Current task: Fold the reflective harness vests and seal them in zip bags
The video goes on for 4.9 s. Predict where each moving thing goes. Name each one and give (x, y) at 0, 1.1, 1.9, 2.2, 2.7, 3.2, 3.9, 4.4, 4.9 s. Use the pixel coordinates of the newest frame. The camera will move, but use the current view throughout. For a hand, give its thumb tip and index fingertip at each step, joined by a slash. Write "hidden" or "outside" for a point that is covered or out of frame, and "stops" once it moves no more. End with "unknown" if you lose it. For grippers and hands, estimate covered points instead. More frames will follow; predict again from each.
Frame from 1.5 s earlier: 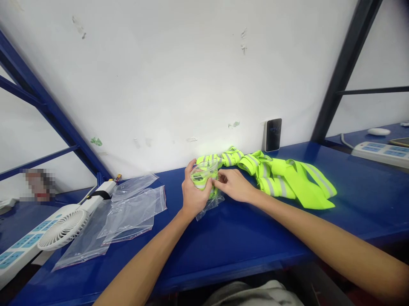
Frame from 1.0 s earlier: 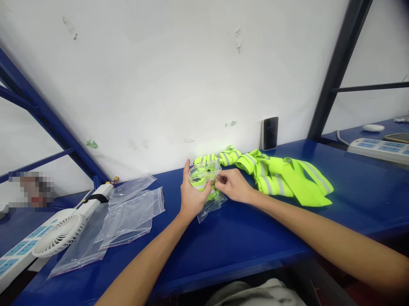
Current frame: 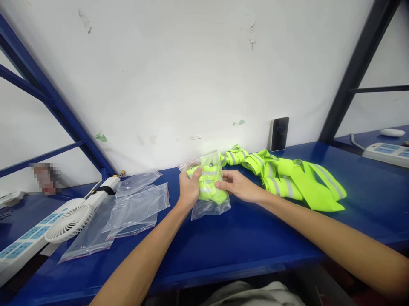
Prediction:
rolled neon reflective vest: (210, 184) (217, 185) (220, 198) (224, 208) (227, 204) (234, 207) (234, 211) stops
clear zip bag: (208, 187) (215, 183) (219, 192) (224, 201) (226, 197) (233, 204) (234, 208) stops
left hand: (200, 167)/(201, 164) (211, 171)/(211, 164) (207, 167)/(209, 172) (204, 167)/(206, 175) (207, 169)/(206, 172) (220, 179)/(219, 178) (216, 177)/(217, 179) stops
right hand: (213, 188)/(208, 184) (220, 164)/(215, 169) (218, 177)/(217, 178) (221, 168)/(221, 173) (224, 167)/(226, 169) (225, 175)/(221, 173) (222, 174)/(223, 179) stops

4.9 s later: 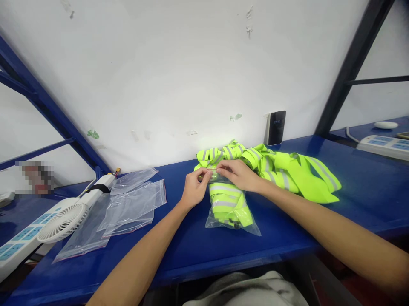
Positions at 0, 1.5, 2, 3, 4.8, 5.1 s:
rolled neon reflective vest: (230, 206) (226, 208) (226, 207) (217, 199) hidden (151, 172)
clear zip bag: (230, 202) (226, 205) (226, 206) (217, 193) hidden (153, 170)
clear zip bag: (135, 179) (135, 179) (135, 179) (135, 179) (161, 161) (194, 188)
left hand: (212, 172)/(214, 176) (215, 177)/(214, 177) (215, 176)/(213, 179) (203, 165)/(207, 165) (162, 169)/(170, 156) (207, 200)/(218, 191)
right hand: (217, 170)/(217, 174) (219, 174)/(219, 178) (215, 175)/(216, 178) (228, 163)/(235, 166) (173, 158)/(172, 160) (213, 144)/(210, 145)

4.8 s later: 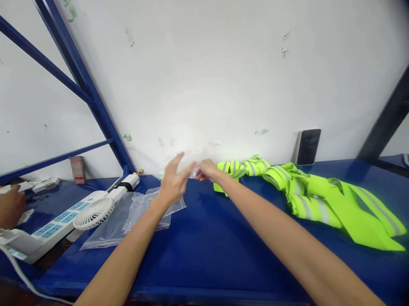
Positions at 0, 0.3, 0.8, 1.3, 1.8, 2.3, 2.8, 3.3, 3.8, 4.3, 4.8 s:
clear zip bag: (185, 168) (216, 200) (209, 209) (208, 222) (196, 252) stops
neon harness vest with black buckle: (231, 171) (230, 176) (229, 177) (233, 183) (236, 184) (231, 195) (227, 193) (233, 193) (234, 195) (233, 200) (230, 201)
left hand: (185, 175)/(194, 164) (228, 215)/(239, 208) (219, 197)/(214, 207) (211, 178)/(212, 188) (223, 177)/(208, 184) (229, 197)/(233, 179) (221, 176)/(223, 184) (223, 186)/(217, 167) (225, 184)/(225, 179) (227, 179)/(226, 174) (225, 181)/(220, 166)
right hand: (194, 166)/(194, 168) (238, 156)/(233, 156) (233, 178)/(227, 164) (244, 166)/(240, 158) (252, 164)/(251, 169) (247, 170)/(244, 181) (247, 192)/(231, 173) (245, 172)/(243, 166) (248, 177)/(248, 155) (246, 186)/(237, 164) (242, 186)/(233, 166)

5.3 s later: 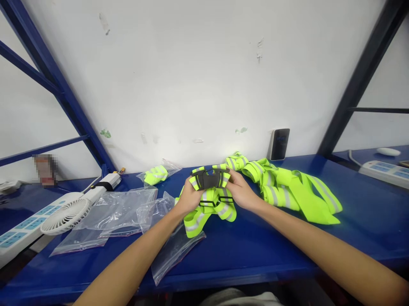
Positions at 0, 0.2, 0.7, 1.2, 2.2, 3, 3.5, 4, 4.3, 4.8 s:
neon harness vest with black buckle: (208, 196) (210, 197) (211, 199) (211, 198) (210, 198) (211, 200) (211, 202) (212, 204) (212, 205) (215, 202)
left hand: (216, 185)/(214, 181) (211, 187)/(214, 178) (215, 182)/(217, 180) (213, 180)/(211, 177) (206, 176)/(199, 170) (211, 180)/(210, 177) (209, 177)/(207, 169) (213, 178)/(213, 177) (217, 188)/(219, 181) (214, 177)/(213, 169)
right hand: (217, 179)/(210, 171) (218, 178)/(213, 171) (220, 178)/(213, 171) (224, 180)/(212, 172) (221, 170)/(226, 173) (223, 171)/(226, 179) (220, 176)/(220, 174) (223, 177)/(221, 171) (226, 181)/(219, 173) (232, 175)/(219, 157)

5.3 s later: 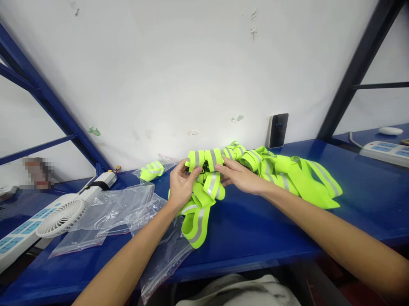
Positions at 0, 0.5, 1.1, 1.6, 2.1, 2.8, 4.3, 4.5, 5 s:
neon harness vest with black buckle: (203, 187) (205, 189) (203, 188) (203, 192) (203, 191) (208, 184) (212, 183) (212, 184) (213, 180)
left hand: (203, 167)/(199, 160) (203, 168)/(203, 162) (204, 168)/(202, 158) (202, 173)/(200, 162) (199, 179)/(195, 155) (203, 169)/(204, 162) (202, 174)/(205, 163) (196, 182)/(205, 164) (206, 175)/(200, 153)
right hand: (211, 170)/(204, 161) (213, 166)/(208, 153) (221, 167)/(208, 157) (212, 173)/(206, 160) (215, 173)/(210, 165) (214, 169)/(215, 150) (222, 165)/(209, 160) (212, 173)/(207, 161) (216, 177)/(211, 149)

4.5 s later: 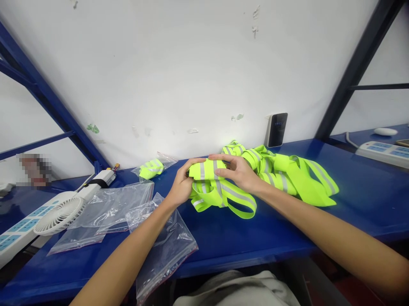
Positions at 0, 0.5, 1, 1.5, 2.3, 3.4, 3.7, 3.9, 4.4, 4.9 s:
neon harness vest with black buckle: (212, 182) (213, 178) (213, 180) (226, 162) (218, 166) (220, 157) (223, 156) (222, 155) (214, 161) (212, 161)
left hand: (196, 180)/(205, 162) (206, 173)/(200, 151) (208, 177)/(202, 148) (196, 162)/(196, 157) (212, 175)/(196, 149) (175, 149)/(178, 167) (183, 148)/(191, 162) (190, 165)/(199, 153) (211, 176)/(210, 166) (197, 160)/(196, 162)
right hand: (213, 171)/(207, 159) (216, 175)/(211, 148) (213, 180)/(209, 163) (224, 156)/(226, 146) (218, 160)/(222, 149) (230, 150)/(234, 143) (231, 148)/(236, 141) (232, 147)/(237, 142) (224, 154)/(225, 149) (222, 154)/(222, 149)

